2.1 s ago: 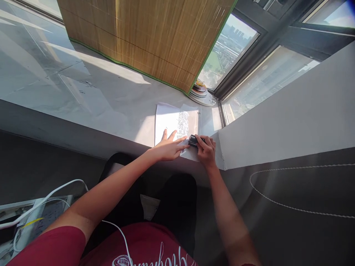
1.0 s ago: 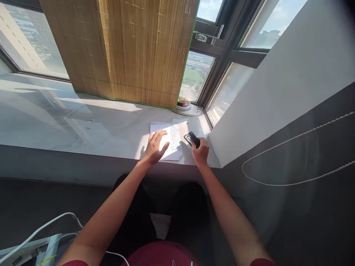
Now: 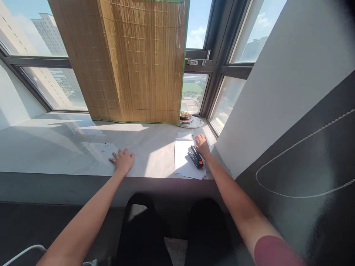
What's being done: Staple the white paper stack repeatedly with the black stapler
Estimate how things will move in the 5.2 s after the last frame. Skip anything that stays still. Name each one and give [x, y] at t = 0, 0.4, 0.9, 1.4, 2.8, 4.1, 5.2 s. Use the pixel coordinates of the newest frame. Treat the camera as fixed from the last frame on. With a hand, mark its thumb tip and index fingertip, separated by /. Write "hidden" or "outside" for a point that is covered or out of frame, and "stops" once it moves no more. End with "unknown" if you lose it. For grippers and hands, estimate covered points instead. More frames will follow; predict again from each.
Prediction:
black stapler: [196, 157] [196, 157] [196, 157] [196, 157] [196, 157] [196, 157] [176, 154]
white paper stack: [187, 160] [187, 160] [142, 158] [141, 158] [171, 158] stops
left hand: [131, 154]/[126, 150] [131, 155]/[126, 151] [125, 154]/[126, 151] [125, 156]/[126, 151] [162, 160]/[166, 154] [155, 149]/[158, 148] [134, 150]/[148, 145]
right hand: [196, 142]/[194, 141] [185, 141]/[187, 141] [150, 142]/[150, 137] [146, 143]/[146, 139] [177, 145]/[178, 150] [188, 150]/[191, 159] [178, 156]/[181, 148]

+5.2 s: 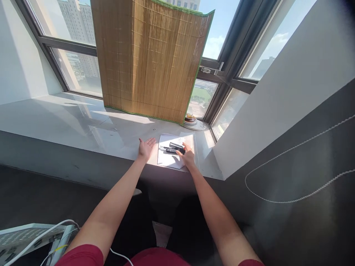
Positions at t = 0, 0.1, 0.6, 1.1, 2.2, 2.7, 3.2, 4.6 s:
black stapler: [176, 149] [176, 149] [173, 150] [168, 153] [175, 149] stops
left hand: [140, 138]/[153, 136] [141, 141]/[155, 138] [148, 143]/[160, 142] [148, 143]/[162, 144] [161, 144]/[161, 143] [165, 145]/[166, 145] [162, 144]/[163, 147] [157, 134]/[158, 132]
right hand: [178, 151]/[181, 144] [177, 152]/[179, 146] [181, 153]/[176, 150] [175, 156]/[171, 159] [173, 150]/[172, 148] [163, 149]/[161, 148] [195, 143]/[193, 143] [196, 148]/[193, 147]

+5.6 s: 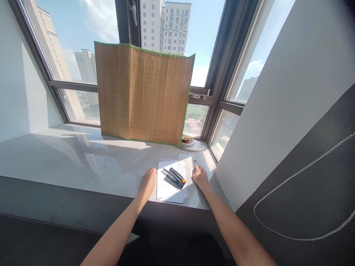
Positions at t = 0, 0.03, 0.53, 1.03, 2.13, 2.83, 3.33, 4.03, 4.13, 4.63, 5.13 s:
black stapler: [176, 177] [176, 177] [175, 176] [173, 178] [172, 181] [173, 180] [173, 181] [174, 180] [170, 184] [168, 184] [173, 182]
left hand: [153, 176]/[157, 177] [153, 176]/[157, 177] [153, 176]/[158, 174] [158, 178]/[163, 177] [161, 178]/[164, 177] [162, 179]/[164, 178] [162, 178]/[165, 178] [163, 182]/[165, 174] [162, 184]/[165, 176] [160, 181]/[162, 175] [164, 180]/[163, 180]
right hand: [197, 173]/[194, 172] [197, 173]/[194, 172] [175, 181]/[175, 173] [176, 182]/[173, 175] [175, 183]/[173, 178] [176, 183]/[172, 181] [178, 184]/[172, 180] [177, 180]/[174, 179] [173, 183]/[169, 182] [169, 182]/[166, 183] [174, 182]/[173, 179]

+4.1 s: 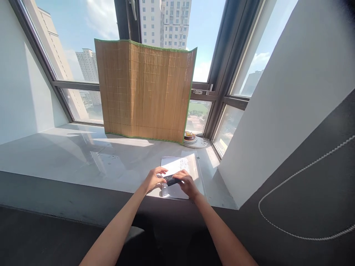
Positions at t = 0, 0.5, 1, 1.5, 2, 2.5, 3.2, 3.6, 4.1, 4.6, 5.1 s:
black stapler: [172, 180] [171, 180] [175, 178] [172, 181] [172, 178] [192, 178] [202, 187] [200, 186] [192, 183] [191, 185] [203, 182]
white paper stack: [176, 177] [176, 177] [176, 177] [176, 177] [176, 177] [176, 178] [180, 175] stops
left hand: [165, 180]/[168, 172] [163, 177]/[165, 172] [167, 176]/[166, 176] [167, 179]/[166, 176] [164, 173]/[167, 172] [163, 174]/[167, 172] [188, 192]/[188, 183] [194, 195]/[192, 181] [194, 196]/[189, 177] stops
right hand: [175, 179]/[171, 178] [172, 178]/[168, 179] [176, 178]/[176, 176] [174, 181]/[171, 179] [174, 180]/[170, 173] [193, 180]/[190, 173] [202, 189]/[198, 181] [200, 189]/[196, 180] [196, 186]/[188, 180] [196, 187]/[187, 182] [206, 187]/[201, 178]

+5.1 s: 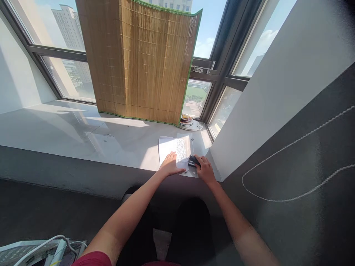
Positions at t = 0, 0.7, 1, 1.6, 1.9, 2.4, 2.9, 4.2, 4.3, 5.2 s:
black stapler: [194, 161] [168, 155] [172, 157] [188, 158] stops
white paper stack: [174, 152] [172, 155] [176, 157] [190, 161] [190, 161] [186, 160] [153, 155] [159, 158] [161, 159] [165, 158]
left hand: [185, 171]/[181, 156] [146, 151]/[147, 149] [144, 151]/[145, 149] [144, 151]/[144, 149] [144, 151]/[144, 149] [143, 151]/[144, 149] [121, 148]/[123, 144] [147, 151]/[151, 147] stops
right hand: [196, 164]/[193, 156] [171, 157]/[170, 155] [176, 158]/[175, 155] [197, 141]/[195, 142] [188, 144]/[190, 139] [185, 144]/[187, 139] [151, 140]/[154, 135] [159, 140]/[160, 136] [161, 141]/[162, 136] [179, 145]/[176, 146]

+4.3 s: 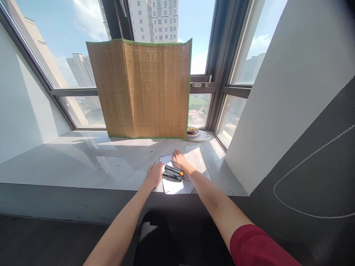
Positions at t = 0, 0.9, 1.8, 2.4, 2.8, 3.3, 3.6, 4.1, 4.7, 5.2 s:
black stapler: [174, 174] [174, 174] [182, 170] [180, 170] [178, 169] [166, 171] [173, 167] [179, 172] [176, 166] [181, 172]
left hand: [160, 171]/[164, 165] [161, 169]/[166, 165] [172, 177]/[171, 168] [171, 175]/[168, 163] [159, 160]/[163, 163] [149, 157]/[161, 167] [150, 157]/[160, 167] [150, 157]/[162, 169] [153, 159]/[161, 173] [154, 158]/[160, 172]
right hand: [173, 157]/[173, 152] [192, 159]/[189, 160] [193, 164]/[194, 172] [190, 166]/[190, 171] [181, 171]/[180, 168] [172, 174]/[166, 175] [180, 170]/[175, 167] [171, 171]/[169, 170] [175, 162]/[172, 163] [201, 153]/[201, 154]

